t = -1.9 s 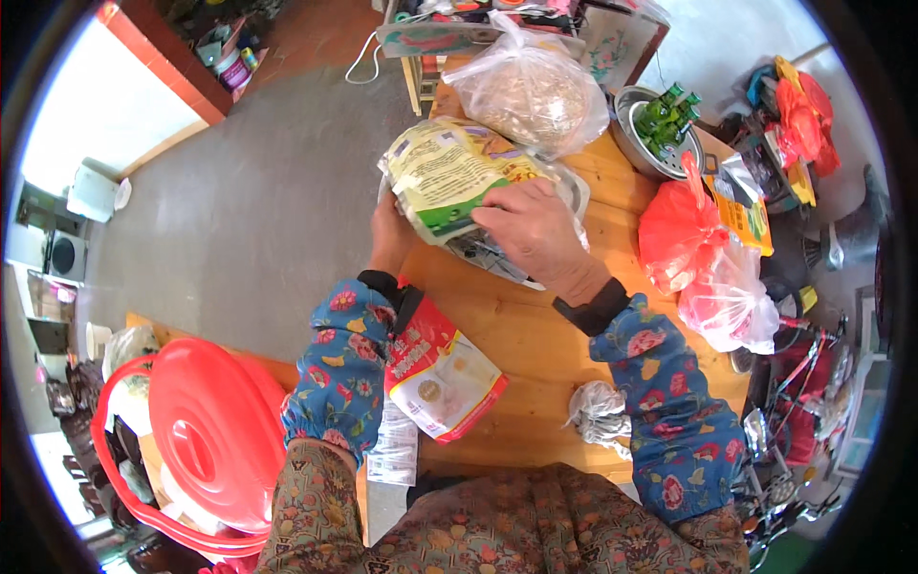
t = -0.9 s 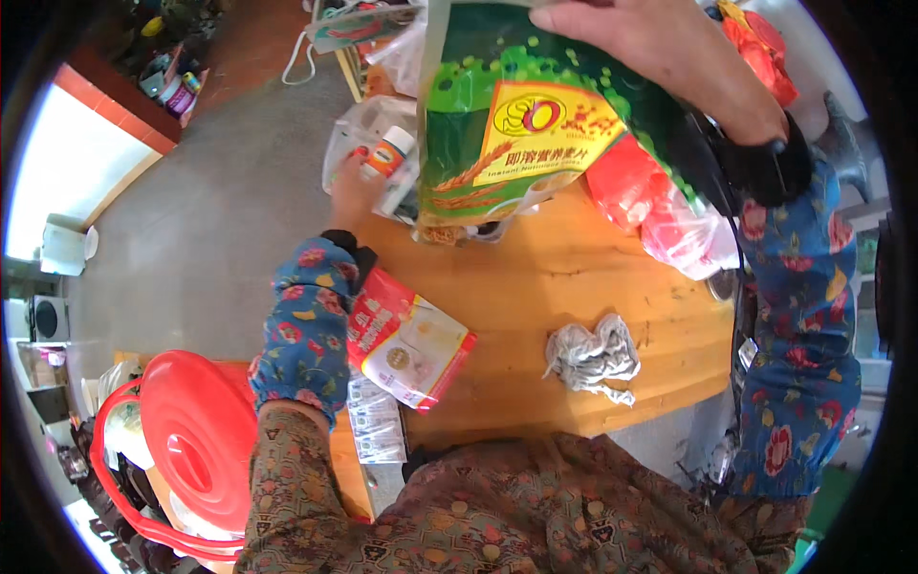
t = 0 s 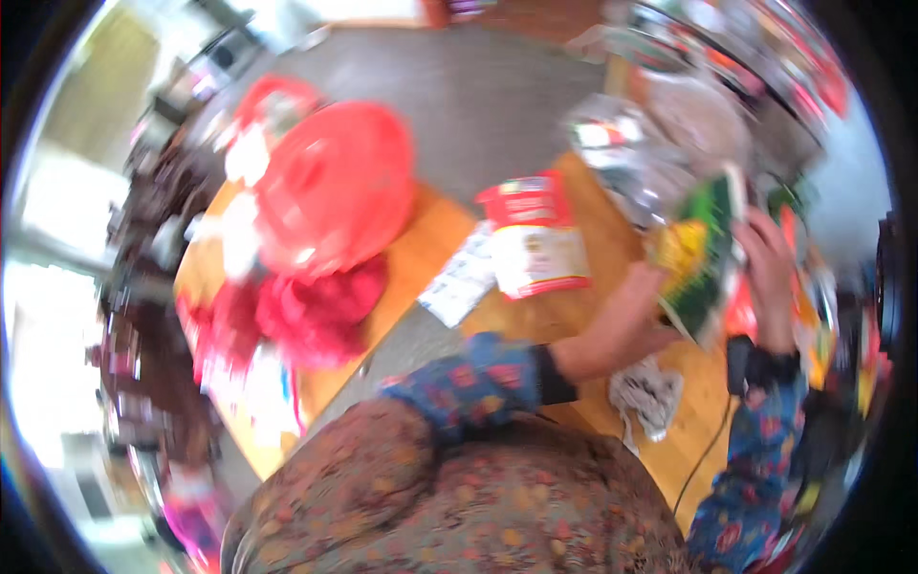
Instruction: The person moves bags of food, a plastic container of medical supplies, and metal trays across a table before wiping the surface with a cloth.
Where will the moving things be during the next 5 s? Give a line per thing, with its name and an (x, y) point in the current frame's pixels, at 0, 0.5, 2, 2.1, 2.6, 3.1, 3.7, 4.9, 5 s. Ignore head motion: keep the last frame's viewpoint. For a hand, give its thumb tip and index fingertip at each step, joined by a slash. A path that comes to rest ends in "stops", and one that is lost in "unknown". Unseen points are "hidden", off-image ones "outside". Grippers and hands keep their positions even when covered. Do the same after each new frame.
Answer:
green and yellow oatmeal bag: (699, 251) (676, 228) (638, 286) (651, 291) (724, 342) hidden (789, 283) (814, 307) (814, 307)
left hand: (667, 331)/(680, 272) (684, 300)/(676, 254) (608, 262)/(619, 275) (630, 271)/(637, 274) (725, 339)/(721, 318) (633, 335)/(636, 341) (572, 338)/(574, 346) (608, 174)/(610, 172) (597, 161)/(601, 160)
right hand: (740, 226)/(734, 213) (717, 211)/(706, 201) (664, 343)/(684, 322) (657, 351)/(689, 322) (726, 383)/(728, 374) unknown

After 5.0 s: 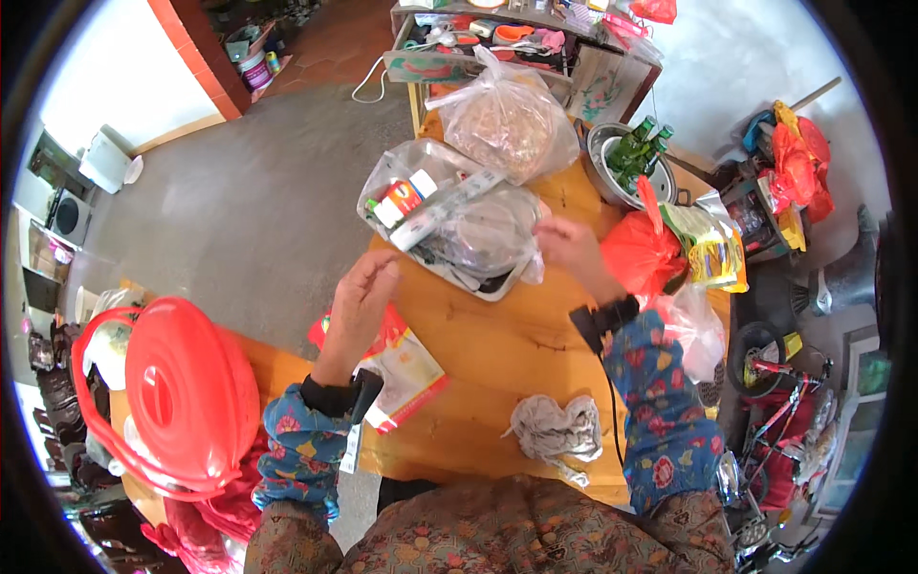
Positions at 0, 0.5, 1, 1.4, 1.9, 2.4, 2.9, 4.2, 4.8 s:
clear knotted bag of dried food: (506, 122) (479, 132) (565, 79) (613, 120) (652, 284) (702, 341) (800, 338) (705, 259) (708, 265)
left hand: (387, 270)/(392, 260) (353, 314)/(354, 304) (359, 310)/(361, 297) (397, 314)/(402, 303) (541, 260)/(582, 258) (646, 307)/(644, 283) (599, 340)/(602, 321) (371, 232)/(370, 225) (409, 249)/(408, 223)
right hand: (534, 233)/(530, 227) (484, 94)/(498, 61) (587, 16)/(595, 10) (683, 30)/(673, 19) (815, 263)/(801, 218) (787, 357)/(782, 333) (860, 317)/(858, 299) (751, 254)/(764, 226) (540, 297)/(547, 265)

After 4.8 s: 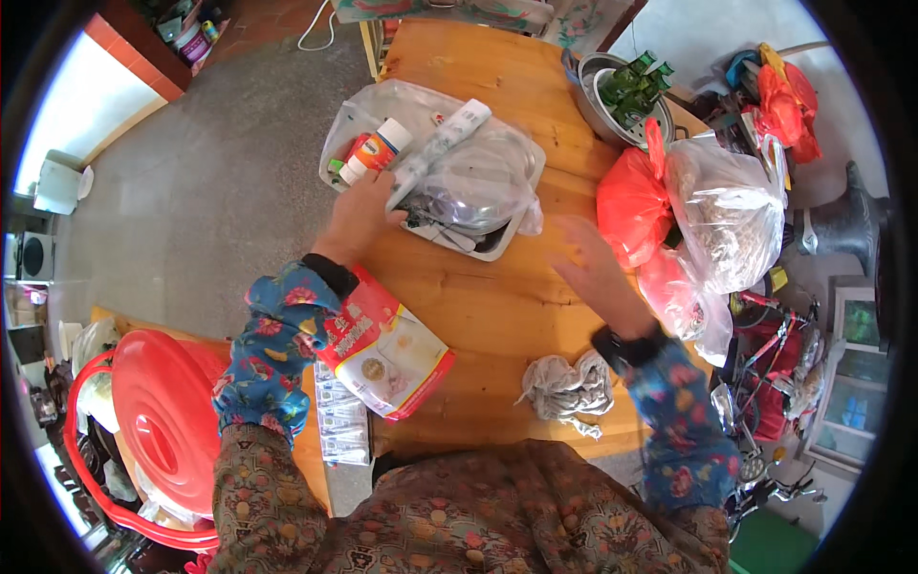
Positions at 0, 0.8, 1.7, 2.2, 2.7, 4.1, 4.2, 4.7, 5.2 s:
metal trays in a clear plastic bag: (433, 169) (453, 195) (486, 243) (484, 240) (470, 236) (481, 233) stops
grey wiping cloth: (568, 387) (568, 387) (568, 387) (568, 387) (568, 387) (568, 387) (568, 387) (559, 381) (585, 134)
white pill bottle with orange label: (374, 152) (374, 152) (374, 152) (374, 152) (374, 152) (419, 207) (418, 207) (432, 219) (441, 224)
left hand: (394, 206)/(389, 176) (396, 217)/(394, 193) (522, 275)/(533, 259) (522, 248)/(517, 244) (234, 197)/(214, 180) (422, 230)/(401, 188) (423, 231)/(399, 188) (439, 247)/(410, 196) (454, 269)/(428, 217)
right hand: (555, 255)/(560, 218) (519, 260)/(539, 226) (561, 277)/(567, 257) (564, 282)/(567, 264) (566, 285)/(572, 267) (577, 352)/(586, 325) (572, 367)/(581, 338) (575, 382)/(574, 363) (604, 149)/(613, 136)

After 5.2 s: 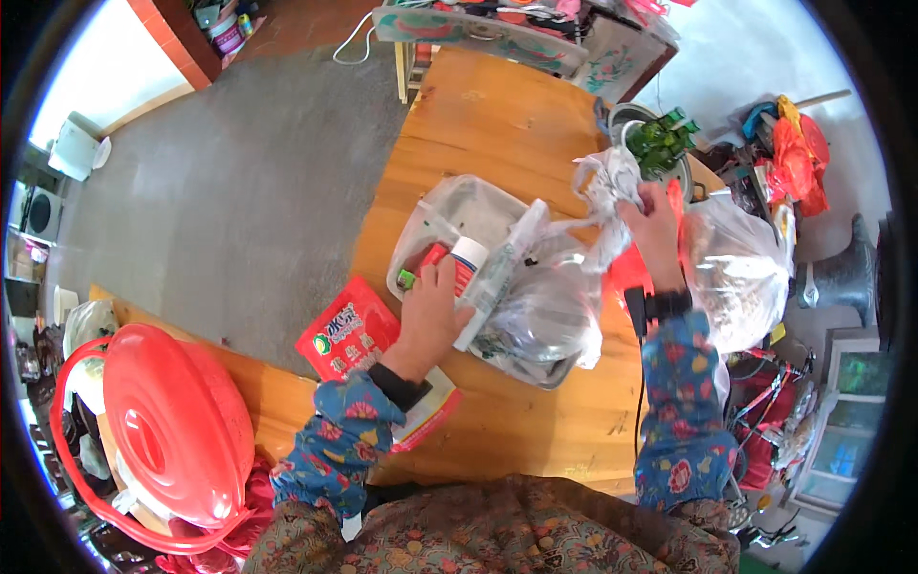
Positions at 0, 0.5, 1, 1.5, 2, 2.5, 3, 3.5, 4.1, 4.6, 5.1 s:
grey wiping cloth: (607, 189) (562, 162) (528, 119) (509, 81) (433, 166) (543, 168) (551, 194) (543, 195) (551, 202) (569, 224) (569, 224)
white pill bottle with orange label: (462, 267) (459, 283) (461, 289) (479, 292) (461, 278) (382, 200) (427, 168) (432, 175) (430, 164) (447, 143) (522, 159)
left hand: (467, 311)/(447, 256) (467, 330)/(449, 272) (467, 338)/(449, 279) (469, 342)/(456, 284) (458, 312)/(442, 267) (392, 220)/(368, 192) (422, 182)/(409, 155) (409, 192)/(395, 170) (408, 187)/(387, 152) (443, 156)/(445, 130) (524, 151)/(533, 138)
right hand: (623, 205)/(633, 192) (561, 153)/(577, 140) (532, 101)/(533, 94) (496, 67)/(496, 51) (462, 158)/(441, 146) (561, 179)/(553, 154) (569, 218)/(565, 194) (565, 220)/(559, 196) (566, 233)/(566, 206) (626, 349)/(636, 328) (597, 409)/(604, 394)

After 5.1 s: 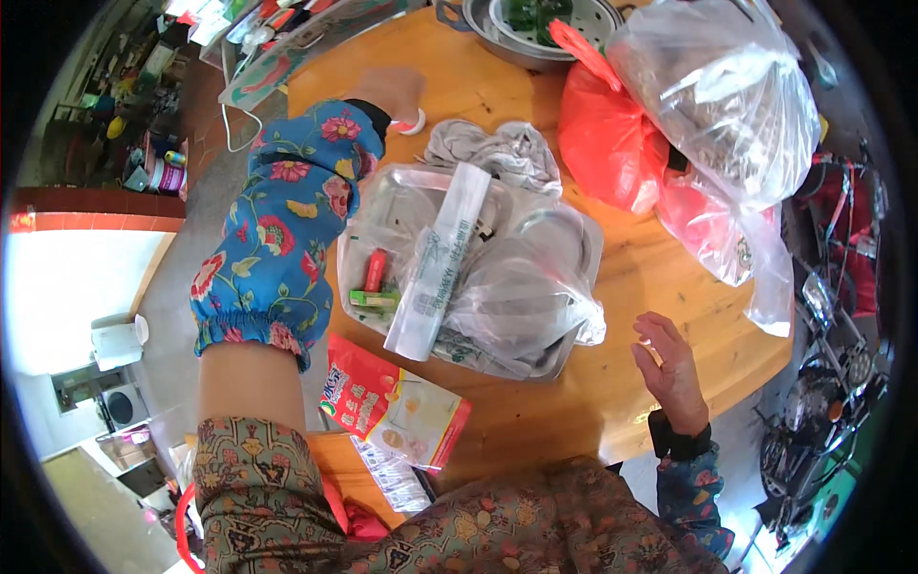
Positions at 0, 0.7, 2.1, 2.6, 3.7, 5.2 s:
metal trays in a clear plastic bag: (470, 273) (469, 269) (477, 272) (475, 278) (500, 258) (500, 276)
white pill bottle with orange label: (409, 121) (395, 105) stops
roll of plastic bags: (439, 261) (442, 252) (424, 305) (455, 301) (491, 315) (491, 315)
left hand: (407, 110)/(410, 91) (438, 294)/(413, 264) (410, 317)/(403, 296) (457, 318)/(435, 295) (520, 349)/(492, 319) (386, 262)/(382, 264)
right hand: (638, 345)/(640, 325) (576, 326)/(587, 303) (541, 332)/(542, 339) (557, 365)/(560, 374) (619, 313)/(616, 300) (598, 327)/(599, 319)

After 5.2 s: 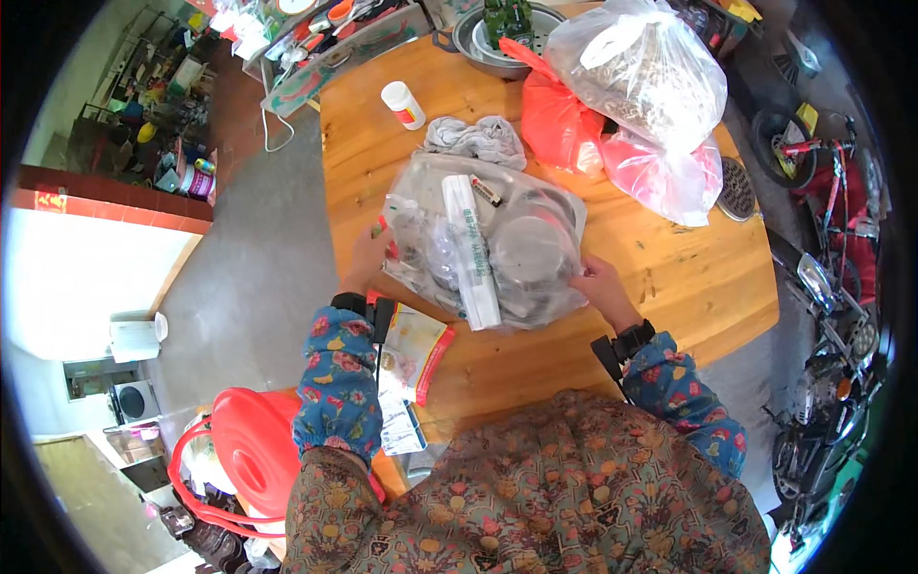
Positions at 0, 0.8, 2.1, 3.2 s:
metal trays in a clear plastic bag: (485, 241) (569, 279) (530, 319) (609, 232)
roll of plastic bags: (470, 251) (470, 251) (504, 304) (490, 299)
red and green lighters: (384, 235) (414, 196) (409, 216) (409, 216)
left hand: (392, 226)/(390, 231) (416, 200)/(406, 197) (485, 300)/(472, 266) (497, 312)/(493, 296)
right hand: (567, 276)/(569, 272) (671, 321)/(664, 305) (454, 157)/(486, 151) (696, 109)/(690, 116)

